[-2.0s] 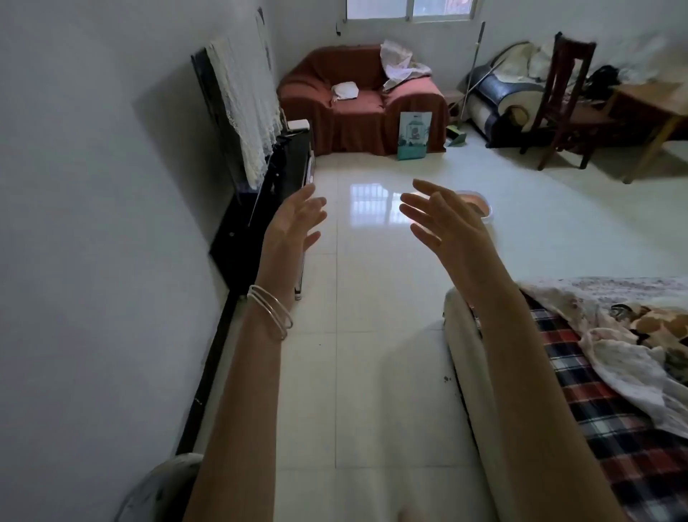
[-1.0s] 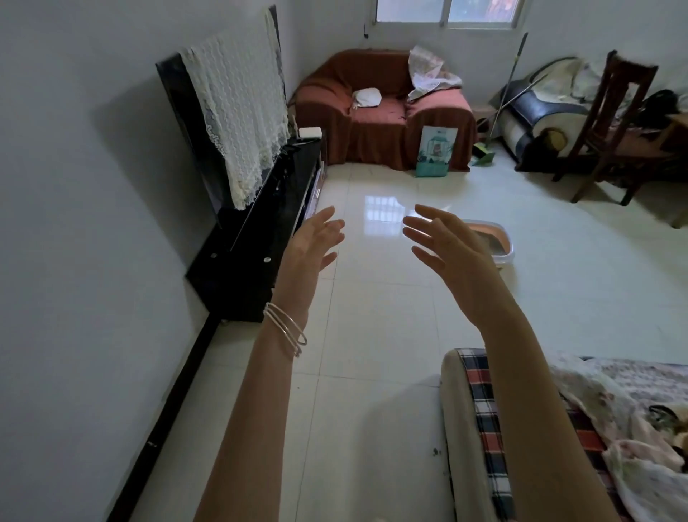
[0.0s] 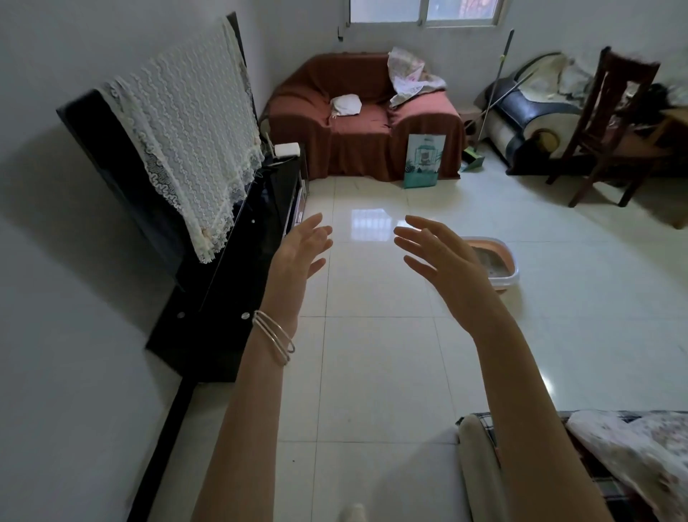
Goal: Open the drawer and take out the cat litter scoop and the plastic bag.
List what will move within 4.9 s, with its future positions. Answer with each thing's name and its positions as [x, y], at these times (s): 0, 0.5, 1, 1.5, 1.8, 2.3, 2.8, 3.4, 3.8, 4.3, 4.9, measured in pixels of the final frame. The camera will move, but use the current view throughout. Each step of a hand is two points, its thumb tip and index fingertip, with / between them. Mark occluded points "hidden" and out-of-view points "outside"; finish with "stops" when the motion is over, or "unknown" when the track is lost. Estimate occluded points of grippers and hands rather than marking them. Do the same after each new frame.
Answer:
left hand: [325, 230]/[327, 212] [349, 187]/[348, 178] [375, 143]/[370, 139] [360, 135]/[355, 136] [344, 111]/[338, 114] [332, 105]/[326, 108] [347, 106]/[341, 108] [315, 110]/[310, 108] [293, 113]/[288, 112] [293, 145]/[288, 145] [297, 229]/[292, 232]
right hand: [413, 231]/[400, 219] [417, 187]/[406, 181] [425, 138]/[412, 139] [397, 132]/[386, 135] [375, 109]/[366, 112] [362, 104]/[353, 107] [369, 96]/[359, 102] [336, 97]/[328, 104] [311, 103]/[304, 108] [303, 131]/[298, 133] [301, 218]/[299, 221]

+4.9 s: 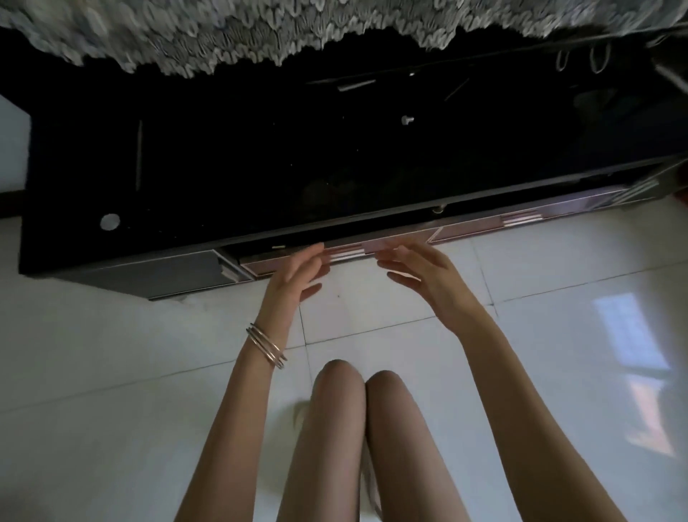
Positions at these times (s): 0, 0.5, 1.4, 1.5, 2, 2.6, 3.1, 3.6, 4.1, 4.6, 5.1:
red-fronted drawer: [344, 254] [344, 254] [344, 278] [346, 283] [357, 315] stops
gray-blue slotted litter scoop: hidden hidden hidden hidden [385, 288] [385, 288] [385, 288] [385, 288] [383, 280] [373, 284] [359, 307]
left hand: [322, 257]/[326, 242] [333, 279]/[336, 270] [335, 284]/[340, 276] [336, 290]/[342, 281] [346, 322]/[353, 310] [353, 335]/[361, 323] [361, 296]/[371, 286] [351, 284]/[360, 276] [360, 276]/[368, 268] [358, 277]/[362, 263] [335, 284]/[339, 277]
right hand: [398, 250]/[382, 245] [369, 264]/[361, 262] [367, 254]/[352, 259] [369, 260]/[354, 265] [378, 301]/[362, 304] [379, 320]/[366, 320] [382, 296]/[376, 281] [371, 279]/[363, 269] [385, 255]/[376, 253] [385, 257]/[381, 253] [377, 271]/[375, 267]

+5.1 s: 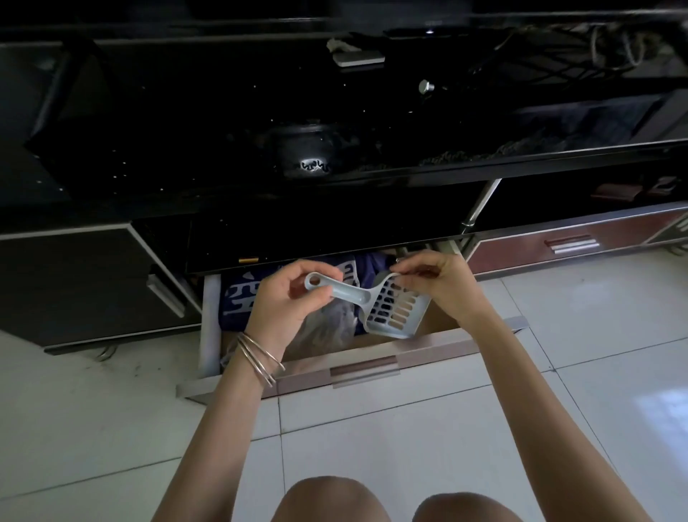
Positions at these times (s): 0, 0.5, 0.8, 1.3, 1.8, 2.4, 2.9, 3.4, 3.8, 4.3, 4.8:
red-fronted drawer: [363, 368] [363, 368] [363, 368] [363, 368] [363, 368] [363, 368] [363, 368] [370, 371] [353, 316] hidden hidden
gray-blue slotted litter scoop: [376, 302] [274, 408] [256, 428] [267, 419] outside outside [358, 516] [362, 452] [345, 396] [361, 337] hidden
translucent plastic bag: [323, 328] [323, 328] [323, 328] [312, 323] [423, 411] [422, 481] [392, 417] [386, 387] [360, 318] [375, 305] outside
left hand: [329, 291]/[337, 277] [262, 294]/[277, 275] [272, 346]/[284, 331] [281, 348]/[291, 336] [343, 376]/[357, 364] [361, 423]/[366, 415] [359, 413]/[362, 406] [363, 379]/[365, 368] [344, 338]/[345, 333] [354, 301]/[355, 294] outside
right hand: [396, 282]/[394, 270] [345, 293]/[338, 278] [322, 312]/[316, 288] [333, 303]/[325, 290] [436, 357]/[430, 342] [421, 429]/[427, 412] [395, 375]/[400, 368] [387, 348]/[394, 346] [370, 288]/[372, 283] [379, 287]/[384, 276] outside

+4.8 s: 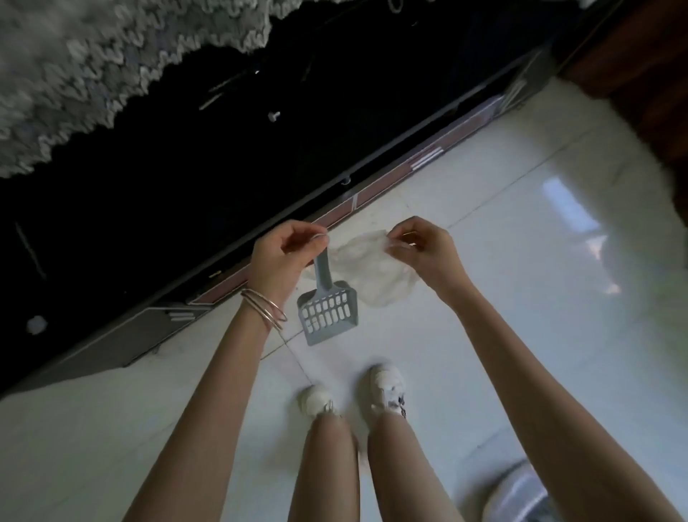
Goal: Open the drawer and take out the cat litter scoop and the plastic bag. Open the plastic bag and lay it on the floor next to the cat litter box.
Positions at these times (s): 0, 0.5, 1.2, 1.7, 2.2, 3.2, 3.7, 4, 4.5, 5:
gray-blue slotted litter scoop: [326, 297] [497, 317] outside outside outside outside outside stops
translucent plastic bag: [371, 269] [643, 348] hidden hidden hidden outside outside outside outside outside
left hand: [326, 239]/[326, 231] outside unknown
right hand: [388, 249]/[390, 241] outside unknown

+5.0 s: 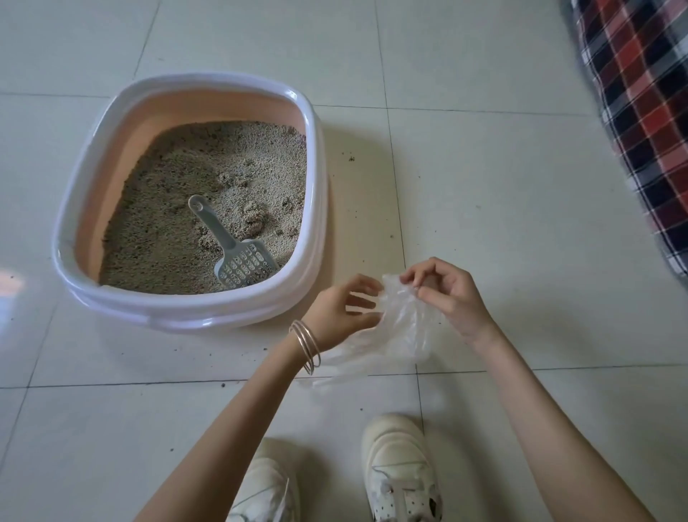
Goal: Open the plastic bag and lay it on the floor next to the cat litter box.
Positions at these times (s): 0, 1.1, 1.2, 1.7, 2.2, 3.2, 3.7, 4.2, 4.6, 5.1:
translucent plastic bag: [389, 326] [369, 302] [370, 299] [389, 299] [406, 302] [382, 308] [392, 303] [389, 309] [385, 301] [391, 296]
left hand: [381, 318]/[381, 295] [357, 293]/[351, 288] [357, 282]/[353, 279] [396, 302]/[381, 286] [346, 282]/[342, 285] [329, 309]/[348, 287] [380, 330]/[383, 317] [336, 355]/[338, 332] [349, 337]/[348, 311] [352, 305]/[358, 315]
right hand: [415, 291]/[416, 288] [394, 277]/[407, 253] [385, 285]/[404, 256] [413, 273]/[410, 275] [457, 266]/[440, 270] [438, 307]/[419, 297] [410, 340]/[400, 318] [455, 316]/[447, 304] [440, 311]/[432, 297] [420, 324]/[413, 304]

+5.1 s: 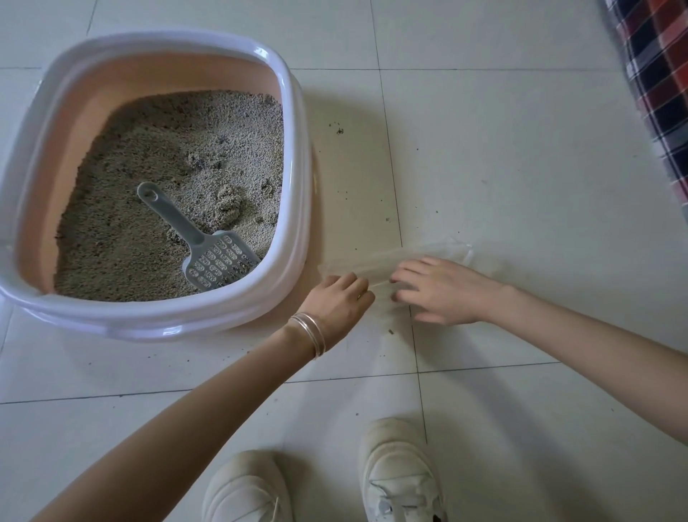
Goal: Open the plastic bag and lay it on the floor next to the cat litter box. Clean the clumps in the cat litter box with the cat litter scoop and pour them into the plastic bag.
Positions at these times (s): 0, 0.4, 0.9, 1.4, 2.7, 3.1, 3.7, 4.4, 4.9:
gray-blue slotted litter scoop: [205, 245] [205, 245] [205, 245] [205, 245] [200, 250] [207, 253] [247, 206] [206, 209] [193, 205]
translucent plastic bag: [387, 288] [373, 296] [374, 294] [384, 295] [359, 294] stops
left hand: [342, 302]/[350, 311] [307, 318]/[318, 316] [353, 326]/[344, 286] [365, 311]/[357, 293] [114, 259]/[113, 242] [124, 249]/[124, 236] [106, 227]/[100, 210] [63, 237]/[54, 221] [79, 241]/[74, 222]
right hand: [420, 318]/[412, 296] [400, 317]/[402, 304] [421, 307]/[413, 289] [415, 296]/[416, 290] [168, 228]/[172, 229] [172, 243]/[200, 230] [267, 196]/[250, 196] [216, 212]/[202, 205] [208, 198]/[194, 190]

